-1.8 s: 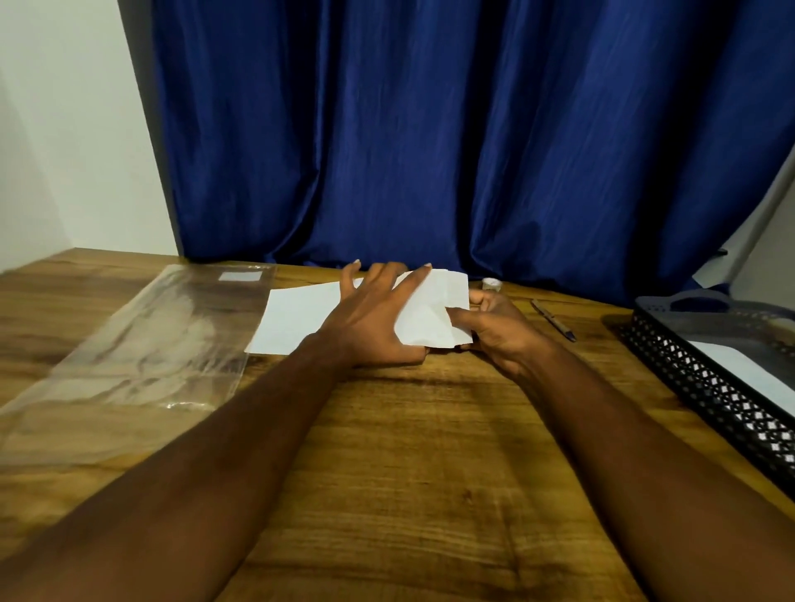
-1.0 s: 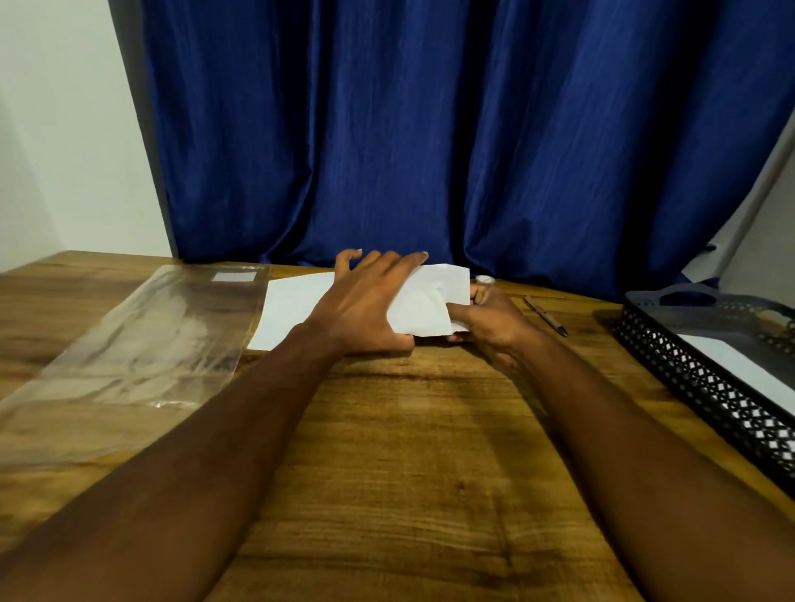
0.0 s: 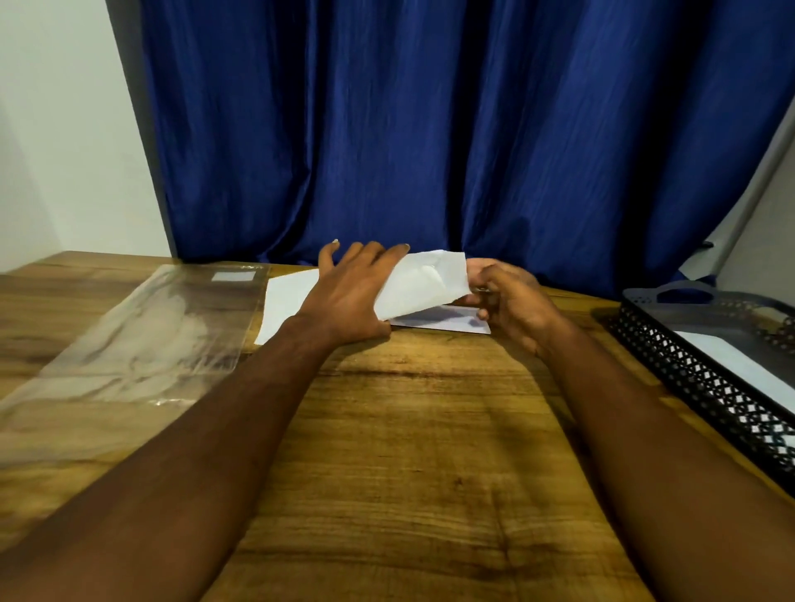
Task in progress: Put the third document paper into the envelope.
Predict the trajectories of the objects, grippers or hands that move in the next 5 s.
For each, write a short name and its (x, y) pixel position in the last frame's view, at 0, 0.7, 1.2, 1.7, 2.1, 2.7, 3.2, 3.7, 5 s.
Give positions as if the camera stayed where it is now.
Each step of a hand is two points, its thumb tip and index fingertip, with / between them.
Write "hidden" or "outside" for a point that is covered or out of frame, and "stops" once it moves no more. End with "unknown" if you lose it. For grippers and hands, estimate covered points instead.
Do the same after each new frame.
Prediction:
white envelope: (361, 293) (345, 298) (338, 303) (316, 305) (323, 305) (345, 308) (346, 306) (347, 313) (347, 337)
folded white paper: (445, 319) (441, 332) (484, 264) (471, 299) (471, 315) (467, 324) (458, 288) (447, 299) hidden
left hand: (391, 330)/(403, 245) (368, 334)/(395, 250) (380, 330)/(384, 250) (361, 329)/(364, 245) (373, 334)/(377, 249) (393, 343)/(395, 260) (399, 338)/(391, 254) (408, 342)/(396, 257) (431, 341)/(422, 311)
right hand: (474, 276)/(463, 267) (429, 332)/(443, 299) (486, 275)/(489, 263) (494, 311)/(483, 304) (468, 313)/(472, 296) (461, 296)/(465, 277) (473, 286)/(487, 266) (444, 301)/(444, 288) (457, 315)/(436, 324)

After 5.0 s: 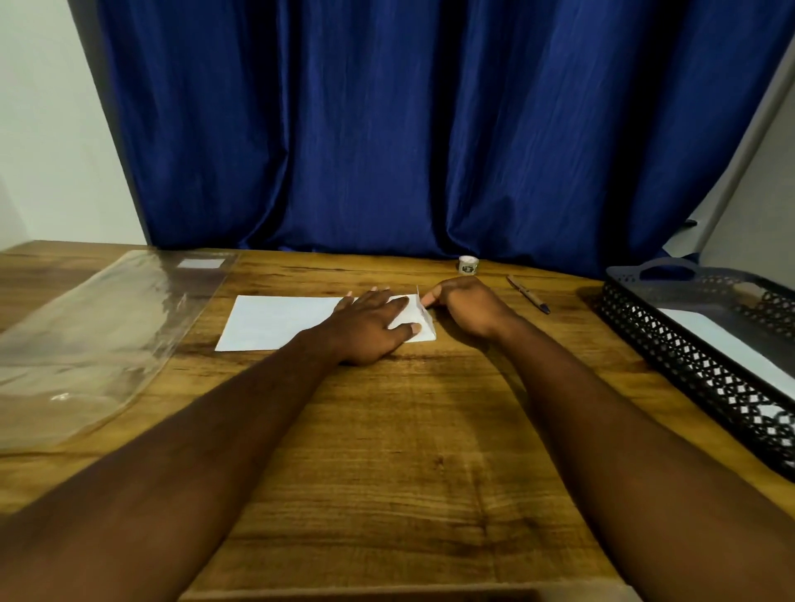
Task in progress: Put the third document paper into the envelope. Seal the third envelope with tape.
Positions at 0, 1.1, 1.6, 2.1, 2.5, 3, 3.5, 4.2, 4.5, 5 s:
white envelope: (329, 321) (326, 321) (332, 302) (363, 308) (363, 321) (363, 321) (356, 318) (362, 323) stops
small tape roll: (467, 264) (467, 264) (467, 264) (467, 264) (467, 264) (467, 264) (446, 253) (394, 280) (393, 275) (397, 280)
left hand: (414, 324)/(406, 294) (390, 314)/(366, 284) (373, 277)/(369, 265) (402, 316)/(401, 312) (429, 329)/(398, 328) (433, 311)/(404, 315) (420, 295)/(398, 299) (394, 266)/(406, 281) stops
right hand: (441, 297)/(420, 306) (422, 335)/(413, 314) (423, 312)/(432, 273) (456, 323)/(446, 316) (463, 307)/(445, 314) (460, 286)/(475, 245) (447, 260)/(451, 253) (398, 299)/(393, 275) (402, 289)/(410, 247) (424, 277)/(412, 274)

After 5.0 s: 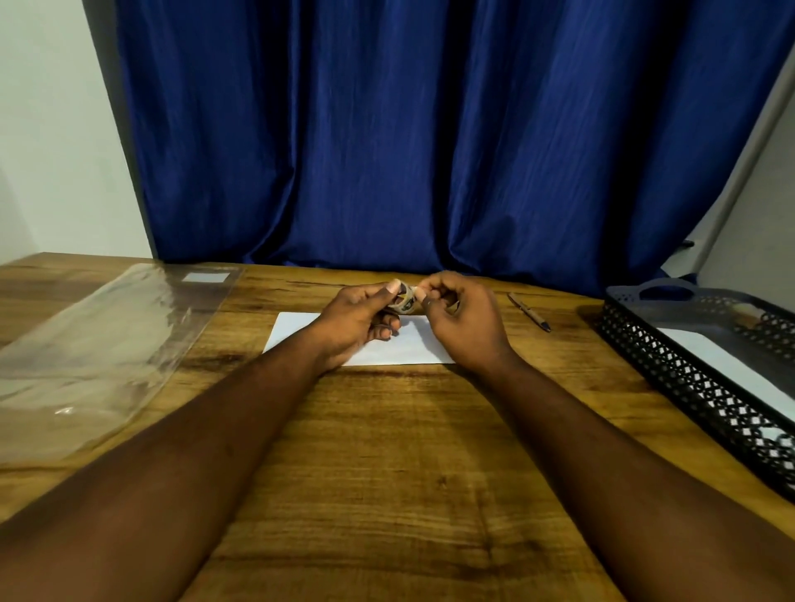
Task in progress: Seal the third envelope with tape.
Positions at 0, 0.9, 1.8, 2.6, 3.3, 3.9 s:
small tape roll: (402, 298) (407, 307) (435, 285) (453, 280) stops
stamp-like piece of printed tape: hidden (423, 294) (422, 297) (436, 307) (447, 316) (435, 324)
left hand: (397, 285)/(411, 297) (406, 293)/(421, 306) (412, 305)/(414, 294) (439, 342)/(431, 314) stops
right hand: (428, 295)/(417, 292) (433, 296)/(425, 293) (443, 286)/(437, 287) (459, 280)/(458, 277) (451, 310)/(445, 307) (442, 322)/(436, 316)

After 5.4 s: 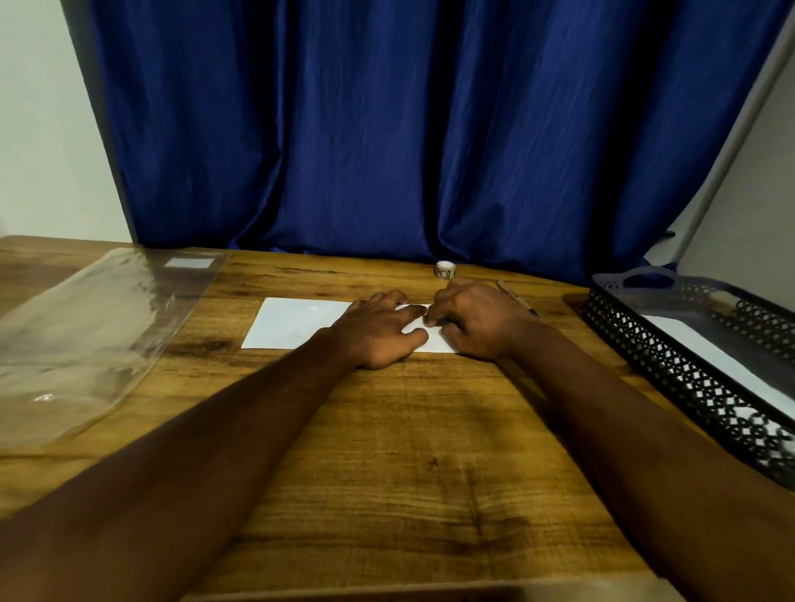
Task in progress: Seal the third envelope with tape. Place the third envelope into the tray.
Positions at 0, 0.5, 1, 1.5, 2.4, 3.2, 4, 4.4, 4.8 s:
white envelope: (352, 325) (351, 325) (355, 323) (332, 320) (338, 311) (411, 281) (574, 247) outside (784, 373)
stamp-like piece of printed tape: (429, 314) (430, 313) (426, 306) (421, 299) (427, 291) (432, 343) (586, 325) outside outside
left hand: (425, 330)/(425, 304) (425, 330)/(426, 304) (427, 329)/(423, 283) (413, 280)/(411, 281) (405, 272)/(404, 268) (381, 273)/(378, 271) (473, 259)/(463, 281) (610, 296)/(586, 316) (632, 317)/(611, 336)
right hand: (444, 323)/(425, 322) (454, 315)/(432, 303) (428, 307)/(439, 300) (414, 315)/(425, 280) (419, 302)/(414, 286) (438, 282)/(428, 281) (574, 256)/(572, 254) outside (769, 378)/(774, 372)

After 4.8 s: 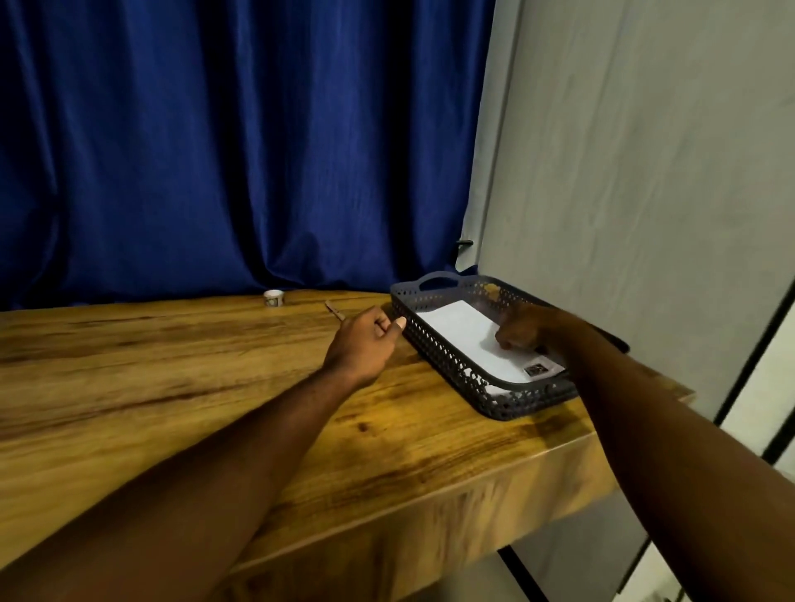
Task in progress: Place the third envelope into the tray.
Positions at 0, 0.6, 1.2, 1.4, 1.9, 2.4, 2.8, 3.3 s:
white envelope: (486, 340) (432, 333) stops
small tape roll: (273, 298) (273, 298) (273, 298) (276, 294) (319, 306) (316, 309) (304, 312) (286, 316)
brown pen: (335, 312) (335, 312) (335, 312) (328, 309) (335, 311) (337, 309) (326, 315) (310, 324)
left hand: (402, 317)/(391, 335) (364, 309)/(353, 319) (282, 310)/(261, 298) (292, 296)/(277, 288) (319, 312)/(312, 296) (327, 316)/(303, 292) (268, 319)/(251, 315) (42, 375)/outside
right hand: (504, 344)/(507, 340) (388, 287)/(393, 284) (331, 313)/(342, 320) (332, 313)/(337, 317) (329, 314)/(339, 315) (336, 308)/(343, 306) (302, 322)/(305, 325) (157, 350)/(152, 352)

